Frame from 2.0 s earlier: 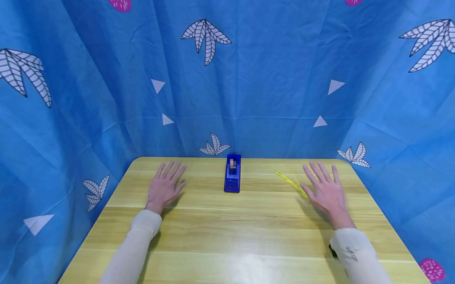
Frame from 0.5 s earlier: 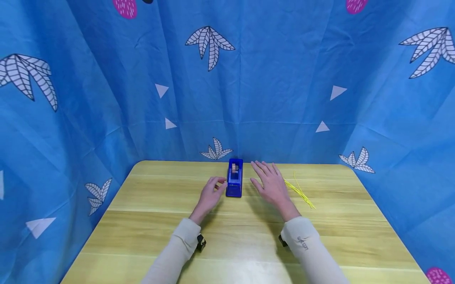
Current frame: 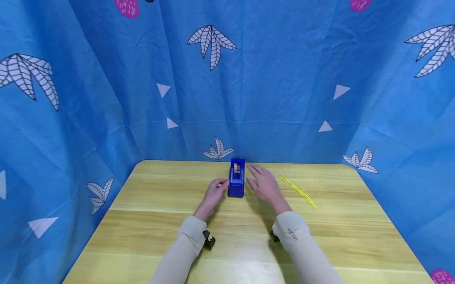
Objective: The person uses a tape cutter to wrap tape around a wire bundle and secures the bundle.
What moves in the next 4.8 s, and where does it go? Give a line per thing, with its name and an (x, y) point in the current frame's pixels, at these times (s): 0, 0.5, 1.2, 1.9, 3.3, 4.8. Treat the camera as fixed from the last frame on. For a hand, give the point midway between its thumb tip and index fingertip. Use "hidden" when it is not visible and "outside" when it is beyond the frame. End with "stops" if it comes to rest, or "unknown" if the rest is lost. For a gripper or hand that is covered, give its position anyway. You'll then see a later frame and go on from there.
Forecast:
left hand: (230, 180) (233, 180) (235, 181) (237, 179) (239, 177) (239, 188)

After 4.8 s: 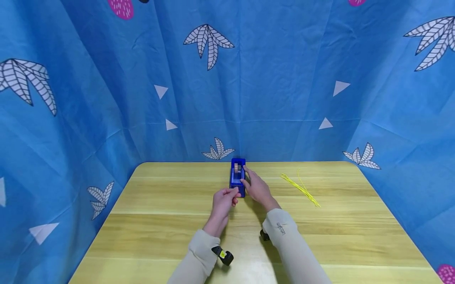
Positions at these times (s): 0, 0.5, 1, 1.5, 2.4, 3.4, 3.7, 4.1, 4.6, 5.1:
clear tape strip: hidden (237, 185) (236, 190) (235, 196) (235, 201) stops
left hand: (240, 188) (241, 194) (242, 201) (240, 214) (239, 222) (240, 225) stops
right hand: (244, 172) (243, 170) (243, 168) (243, 168) (243, 168) (243, 168) (243, 168) (243, 168) (267, 171) (308, 181)

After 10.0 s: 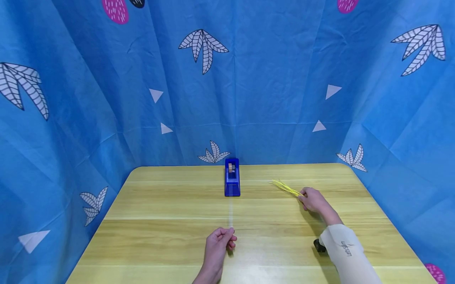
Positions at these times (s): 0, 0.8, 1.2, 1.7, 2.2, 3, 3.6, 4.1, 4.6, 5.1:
yellow wire bundle: (294, 192) (294, 192) (294, 191) (293, 192) (292, 191) (280, 198) (261, 210) (246, 214) (238, 215) (232, 215)
right hand: (300, 197) (298, 198) (298, 197) (296, 195) (296, 195) (284, 202) (266, 213) (254, 216) (245, 217) (239, 218)

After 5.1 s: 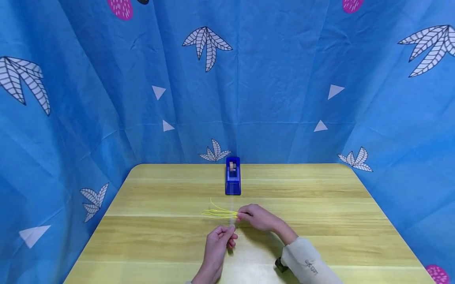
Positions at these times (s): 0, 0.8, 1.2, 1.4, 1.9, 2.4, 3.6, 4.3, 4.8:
left hand: (236, 227) (236, 227) (236, 227) (236, 227) (235, 227) (235, 224) (234, 213) (234, 209) (233, 207)

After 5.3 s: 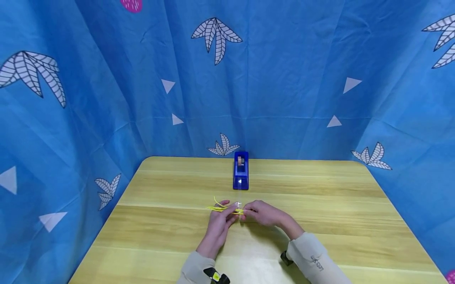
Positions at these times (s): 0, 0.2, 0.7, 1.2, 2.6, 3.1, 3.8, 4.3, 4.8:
left hand: (234, 202) (218, 197) (237, 210) (236, 212) (235, 210) (235, 211) (234, 209) stops
right hand: (245, 214) (245, 215) (246, 214) (246, 214) (249, 210) (249, 210) (250, 209) stops

